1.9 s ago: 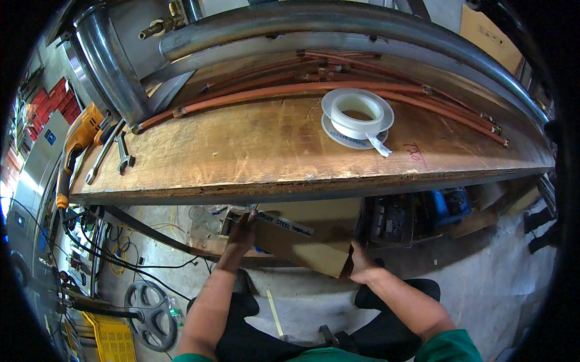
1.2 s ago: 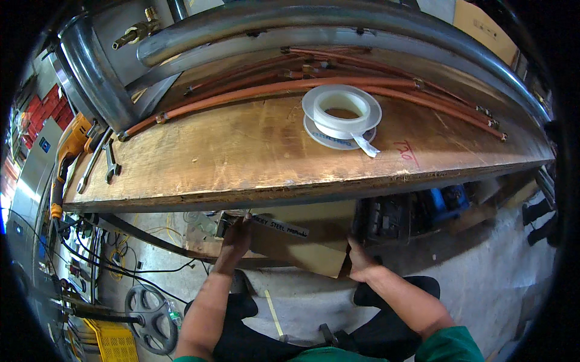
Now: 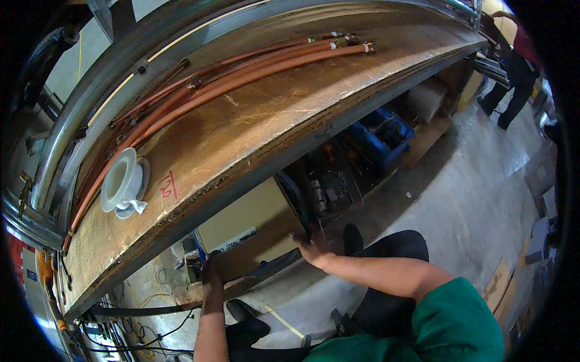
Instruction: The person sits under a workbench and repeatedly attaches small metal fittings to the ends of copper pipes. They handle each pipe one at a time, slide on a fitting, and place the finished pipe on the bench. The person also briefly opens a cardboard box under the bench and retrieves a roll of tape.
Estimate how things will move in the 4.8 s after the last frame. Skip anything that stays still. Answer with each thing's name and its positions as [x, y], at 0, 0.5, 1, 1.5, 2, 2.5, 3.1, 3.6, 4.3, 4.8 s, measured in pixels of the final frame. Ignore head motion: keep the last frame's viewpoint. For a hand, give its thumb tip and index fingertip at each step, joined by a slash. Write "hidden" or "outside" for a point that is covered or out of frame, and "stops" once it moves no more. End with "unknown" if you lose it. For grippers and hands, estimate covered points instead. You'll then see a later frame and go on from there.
labelled cardboard box: [251, 230] [250, 228] [249, 223] [236, 229] [233, 231] [258, 218] [278, 178] [295, 145] stops
left hand: [206, 257]/[216, 255] [204, 258]/[213, 255] [209, 254]/[216, 248] [189, 257]/[196, 254] [185, 257]/[191, 257] [203, 257]/[201, 248] [199, 286]/[192, 278] [172, 340]/[183, 305] [200, 331]/[241, 286] [223, 307]/[247, 277]
right hand: [289, 236]/[297, 225] [287, 239]/[303, 221] [291, 234]/[297, 201] [284, 234]/[284, 199] [280, 241]/[284, 208] [304, 187]/[301, 180] [277, 236]/[276, 219] [258, 307]/[238, 285] outside/[207, 314] [249, 343]/[215, 297]

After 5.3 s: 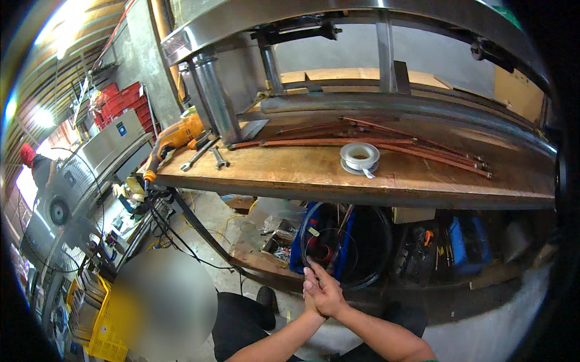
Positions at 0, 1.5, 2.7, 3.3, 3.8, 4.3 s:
copper pipe with end nuts: [337, 141] [337, 141] [337, 141] [334, 146] [365, 154] [339, 161]
left hand: [307, 273]/[314, 269] [344, 275]/[333, 259] [378, 158]/[358, 133] [415, 148]/[412, 136] [434, 181]/[453, 163] [409, 210]/[414, 171]
right hand: [303, 284]/[310, 261] [350, 249]/[336, 257] [326, 285]/[330, 269] [325, 290]/[327, 275] [320, 289]/[320, 275] [324, 289]/[326, 277]

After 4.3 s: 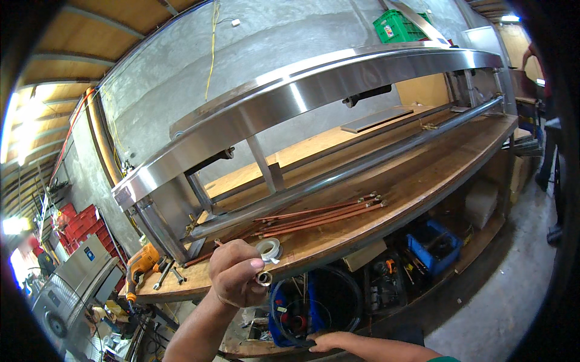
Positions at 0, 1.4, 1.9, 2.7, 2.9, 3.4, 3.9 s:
copper pipe with end nuts: [241, 261] [229, 271] [226, 300] outside outside outside [301, 320]
left hand: [266, 282]/[257, 261] [289, 257]/[282, 242] [310, 289]/[294, 284] [293, 350]/[279, 349] [292, 351]/[279, 351] [298, 358]/[293, 360] [200, 351]/[190, 339]
right hand: [309, 351]/[307, 341] [311, 351]/[312, 340] [300, 340]/[300, 331] [314, 336]/[309, 343] [314, 342]/[305, 338] [308, 354]/[300, 347] [341, 310]/[335, 308]

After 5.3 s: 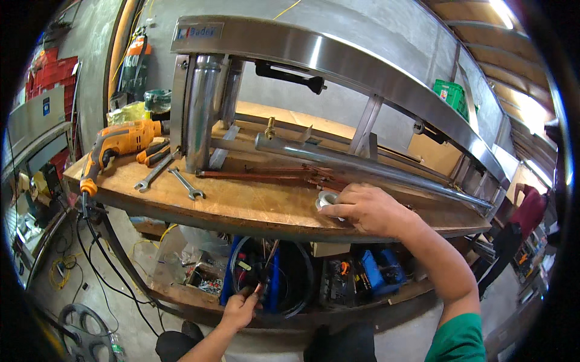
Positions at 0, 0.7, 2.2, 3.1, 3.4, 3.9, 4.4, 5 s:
copper pipe with end nuts: [266, 270] [269, 272] [276, 275] [274, 278] [276, 276] stops
white thread seal tape roll: [329, 204] [290, 299] [295, 291] [296, 292] [293, 291] stops
left hand: [255, 293]/[259, 291] [272, 300]/[272, 296] [282, 298]/[284, 288] [276, 299]/[284, 285] [279, 294]/[284, 282] [279, 296]/[284, 294] [280, 298]/[281, 296] [283, 296]/[284, 292]
right hand: [352, 216]/[325, 209] [284, 300]/[279, 297] [288, 294]/[287, 286] stops

